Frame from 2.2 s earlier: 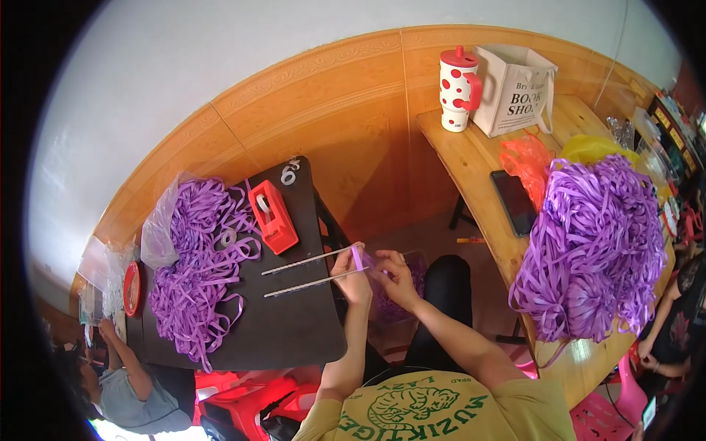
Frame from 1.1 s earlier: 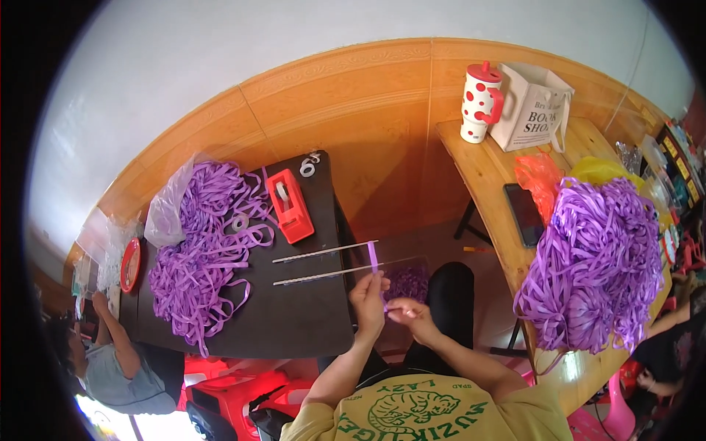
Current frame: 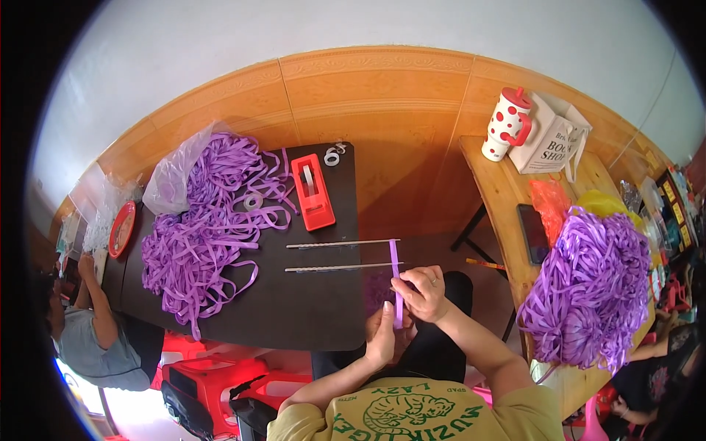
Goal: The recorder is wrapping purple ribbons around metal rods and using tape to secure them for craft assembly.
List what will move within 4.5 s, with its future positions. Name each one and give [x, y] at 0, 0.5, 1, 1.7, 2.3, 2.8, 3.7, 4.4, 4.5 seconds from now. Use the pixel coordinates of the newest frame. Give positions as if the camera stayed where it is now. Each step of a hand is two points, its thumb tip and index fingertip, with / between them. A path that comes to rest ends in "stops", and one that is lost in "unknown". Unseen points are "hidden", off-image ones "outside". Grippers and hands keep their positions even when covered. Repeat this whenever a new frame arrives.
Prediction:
purple ribbon: [396, 271] [397, 230] [391, 241] [388, 253] [387, 254] [391, 256] [395, 261] hidden hidden
left hand: [390, 304]/[406, 312] [384, 259]/[389, 256] [388, 245]/[380, 228] [389, 250]/[393, 244] [387, 259]/[392, 250] [375, 265]/[394, 260] [376, 257]/[401, 261] [382, 260]/[397, 251] [382, 260]/[397, 252]
right hand: [399, 290]/[395, 281] [394, 228]/[395, 232] [385, 222]/[384, 229] [401, 263]/[399, 246] [392, 275]/[387, 275] [393, 276]/[388, 283] [361, 208]/[361, 216] [313, 188]/[314, 192] [313, 195]/[315, 201]

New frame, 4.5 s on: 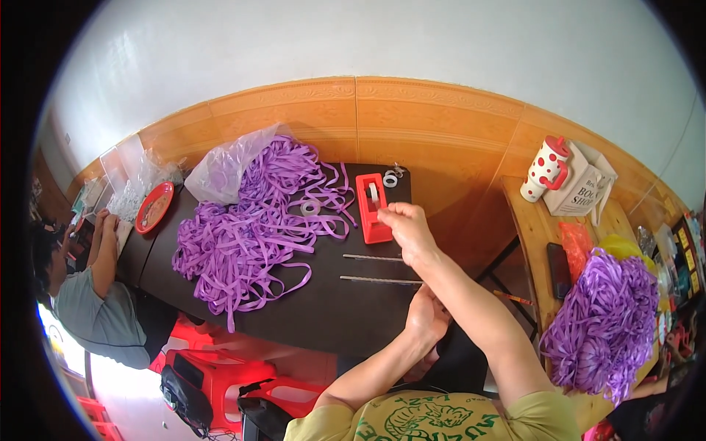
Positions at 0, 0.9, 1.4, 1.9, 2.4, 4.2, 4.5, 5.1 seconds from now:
piece of clear tape: [382, 202] [408, 227] hidden hidden hidden hidden hidden hidden
right hand: [379, 211]/[380, 217] [414, 233]/[418, 238] [447, 269]/[451, 278] [446, 269]/[446, 277] [445, 270]/[448, 277] [436, 268]/[427, 270] [438, 271]/[432, 274] [435, 276]/[436, 273]

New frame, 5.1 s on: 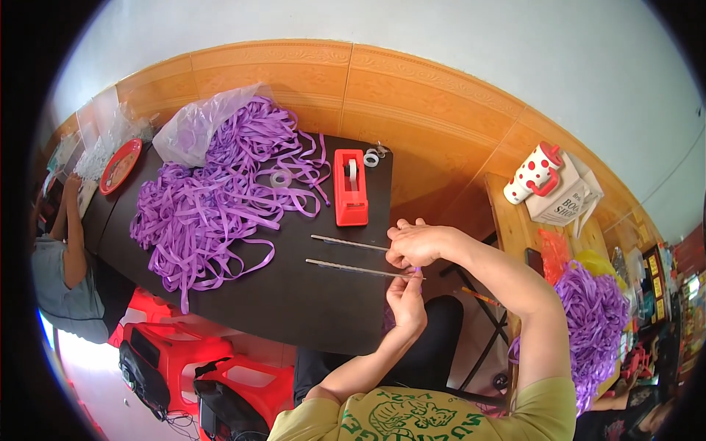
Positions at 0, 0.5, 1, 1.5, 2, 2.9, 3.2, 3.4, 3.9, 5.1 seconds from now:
purple ribbon: [417, 271] [418, 274] [415, 267] [415, 268] [416, 270] [413, 276] [414, 278] [416, 276] [421, 289] hidden
left hand: [418, 272]/[419, 271] [416, 273]/[417, 271] [413, 273]/[414, 269] [414, 275]/[414, 272] [414, 275]/[415, 279] [419, 289]/[420, 289] [412, 353]/[411, 355] [394, 366]/[395, 365] [331, 439]/[450, 398] [257, 163]/[257, 166]
right hand: [408, 268]/[410, 265] [420, 264]/[423, 265] [425, 268]/[424, 268] [437, 252]/[436, 257] [430, 252]/[414, 268] [421, 256]/[418, 253] [418, 257]/[421, 252] [420, 256]/[422, 253] [423, 277]/[425, 274] [428, 314]/[429, 310]

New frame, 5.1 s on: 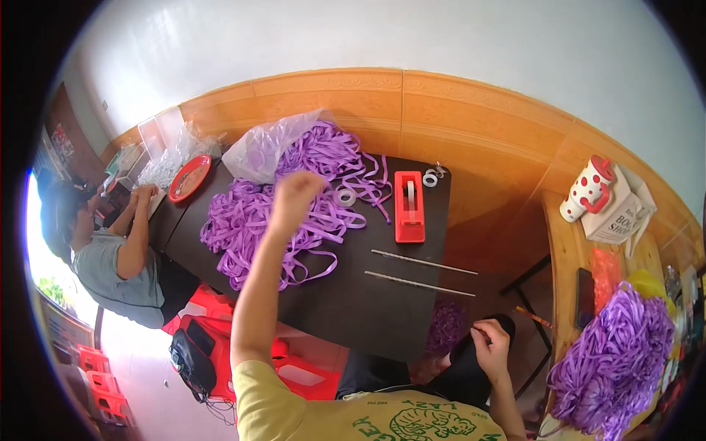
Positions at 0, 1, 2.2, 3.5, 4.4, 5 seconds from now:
purple ribbon: hidden [435, 322] [480, 329] [481, 339] [479, 291] [457, 286]
left hand: [321, 184]/[321, 187] [382, 327]/[392, 323] [475, 333]/[480, 331] [472, 337]/[477, 338] [475, 305]/[479, 304] [456, 296]/[459, 293]
right hand: [475, 329]/[476, 325] [467, 320]/[463, 313] [489, 330]/[487, 325] [486, 337]/[487, 329] [488, 275]/[487, 263] [453, 291]/[452, 284]

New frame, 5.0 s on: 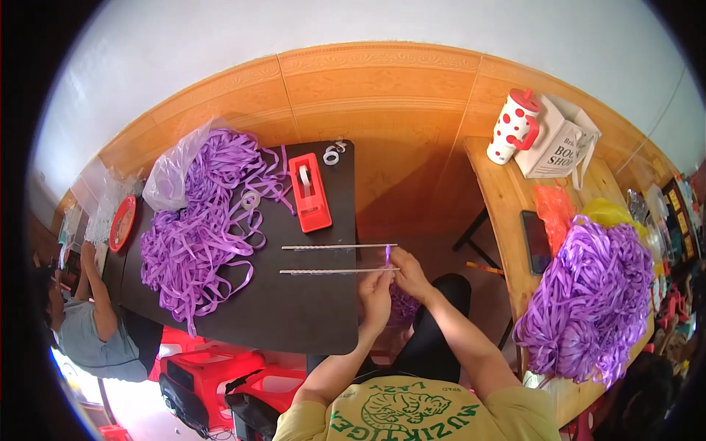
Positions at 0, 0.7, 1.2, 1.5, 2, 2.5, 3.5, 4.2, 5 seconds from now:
purple ribbon: [388, 259] [388, 283] [388, 278] [388, 279] [387, 280] [391, 297] [389, 295] [391, 298] [391, 305]
left hand: [388, 270]/[391, 265] [391, 276]/[394, 273] [387, 312]/[390, 311] [387, 316]/[391, 317] [389, 321]/[392, 316] [393, 312]/[389, 313] [390, 342]/[385, 341] [396, 274]/[397, 271] [389, 263]/[387, 257]
right hand: [387, 265]/[385, 257] [386, 327]/[377, 328] [392, 302]/[389, 304] [393, 298]/[393, 298] [384, 322]/[383, 325] [389, 353]/[391, 351] [387, 342]/[386, 343] [388, 348]/[388, 350] [387, 366]/[383, 361]

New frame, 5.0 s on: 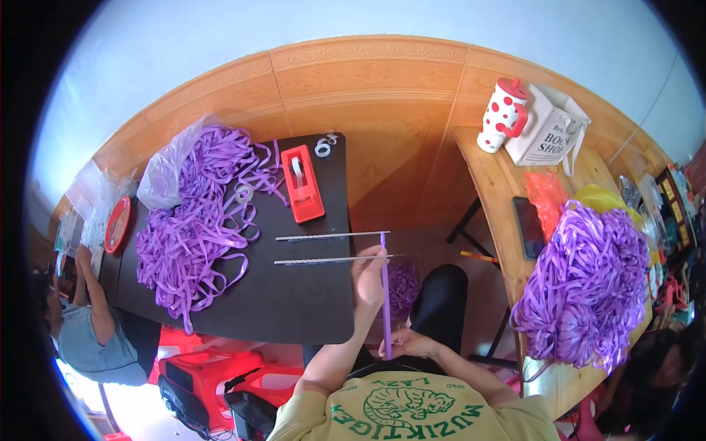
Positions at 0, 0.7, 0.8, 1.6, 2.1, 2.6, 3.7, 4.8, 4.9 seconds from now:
purple ribbon: [386, 295] [384, 291] [384, 292] [388, 299] [396, 296] [403, 308] [405, 302] [398, 294] [399, 293]
left hand: [383, 253]/[381, 247] [378, 249]/[375, 246] [377, 247]/[374, 244] [384, 258]/[385, 251] [394, 289]/[399, 284] [398, 311]/[405, 302] [394, 286]/[400, 282] [389, 288]/[394, 283] [387, 287]/[393, 282]
right hand: [385, 358]/[381, 353] [384, 354]/[380, 348] [384, 352]/[380, 345] [385, 363]/[382, 358] [411, 310]/[405, 311] [419, 286]/[406, 290] [422, 264]/[425, 267] [412, 274]/[414, 267] [412, 276]/[412, 265]

